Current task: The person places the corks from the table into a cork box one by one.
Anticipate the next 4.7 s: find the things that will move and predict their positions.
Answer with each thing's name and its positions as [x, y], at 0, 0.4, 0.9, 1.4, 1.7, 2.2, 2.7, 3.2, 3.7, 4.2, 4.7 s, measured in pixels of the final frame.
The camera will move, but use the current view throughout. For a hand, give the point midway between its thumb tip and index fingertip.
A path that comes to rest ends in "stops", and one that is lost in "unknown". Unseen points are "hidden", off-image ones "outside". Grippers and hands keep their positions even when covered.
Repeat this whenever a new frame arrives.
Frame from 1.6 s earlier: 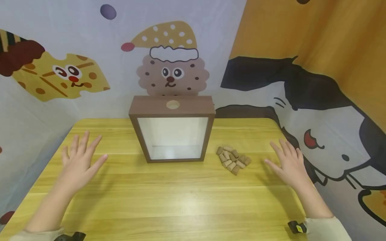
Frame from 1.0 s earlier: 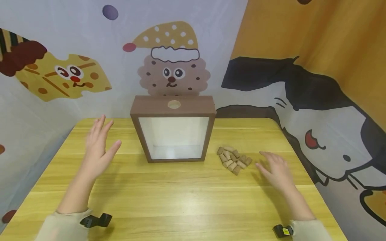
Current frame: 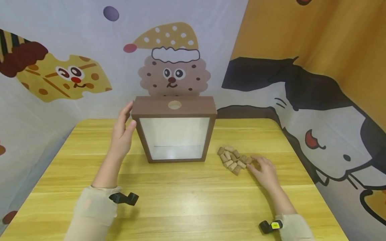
tan cork: [249, 161] [249, 161] [250, 160] [248, 156] [245, 150] [236, 137] [213, 113] [188, 101] [176, 98] [170, 123] [163, 151]
right hand: [251, 161] [251, 162] [251, 161] [250, 157] [247, 151] [237, 138] [214, 114] [187, 101] [176, 98] [176, 102] [191, 102]

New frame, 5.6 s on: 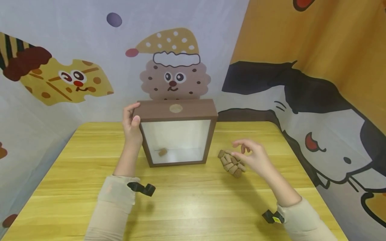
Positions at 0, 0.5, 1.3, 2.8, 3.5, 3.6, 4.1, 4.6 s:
tan cork: [244, 161] [244, 161] [244, 161] [234, 145] [209, 113] [204, 109] [183, 101] [176, 103]
right hand: [234, 150] [246, 158] [244, 163] [235, 145] [211, 114] [206, 110] [184, 101] [177, 103]

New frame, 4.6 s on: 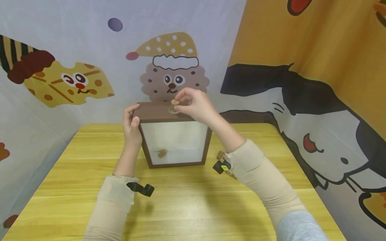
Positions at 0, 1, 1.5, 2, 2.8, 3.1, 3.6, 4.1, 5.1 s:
tan cork: [175, 104] [177, 152] stops
light tan cork: [239, 168] [239, 168] [239, 168] [239, 168] [239, 168] [240, 168] [240, 168] [240, 161] [218, 131]
right hand: [176, 104] [192, 113] [215, 139] [229, 157] [241, 167] [241, 169] [241, 169] [242, 160] [222, 133]

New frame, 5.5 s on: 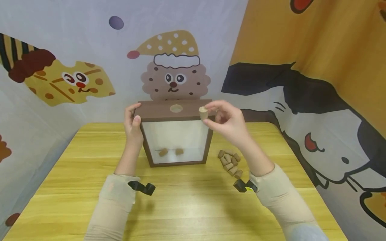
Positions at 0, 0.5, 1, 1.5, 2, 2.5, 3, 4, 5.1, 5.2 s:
light tan cork: [203, 113] [184, 101] [176, 102] [178, 157] stops
brown cork: [238, 174] [238, 174] [238, 174] [238, 174] [238, 174] [238, 174] [238, 174] [238, 174] [230, 160] [228, 157]
right hand: [207, 115] [186, 102] [178, 101] [180, 104] [197, 120] [217, 145] [229, 166] [239, 177] [231, 160] [230, 158]

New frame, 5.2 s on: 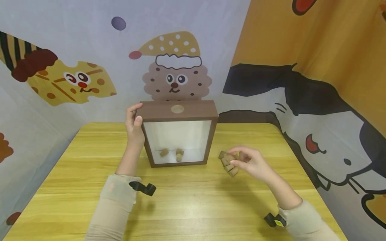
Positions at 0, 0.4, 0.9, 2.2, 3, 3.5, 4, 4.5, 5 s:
brown cork: [230, 158] [221, 147] [204, 122] [176, 108] [199, 156] stops
right hand: [231, 159] [222, 148] [207, 123] [180, 103] [207, 129] [225, 158] [233, 171] [234, 174] [234, 174]

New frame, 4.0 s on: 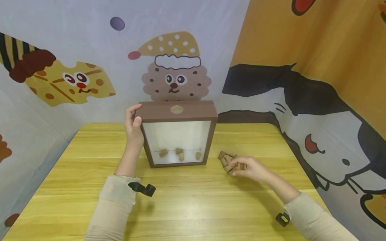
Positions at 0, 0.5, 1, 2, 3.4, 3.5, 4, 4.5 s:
light tan cork: [233, 172] [233, 173] [232, 173] [228, 151] [182, 101] [179, 100] [176, 107] [175, 158]
right hand: [232, 171] [234, 175] [233, 174] [229, 152] [183, 101] [181, 100] [178, 104] [188, 106]

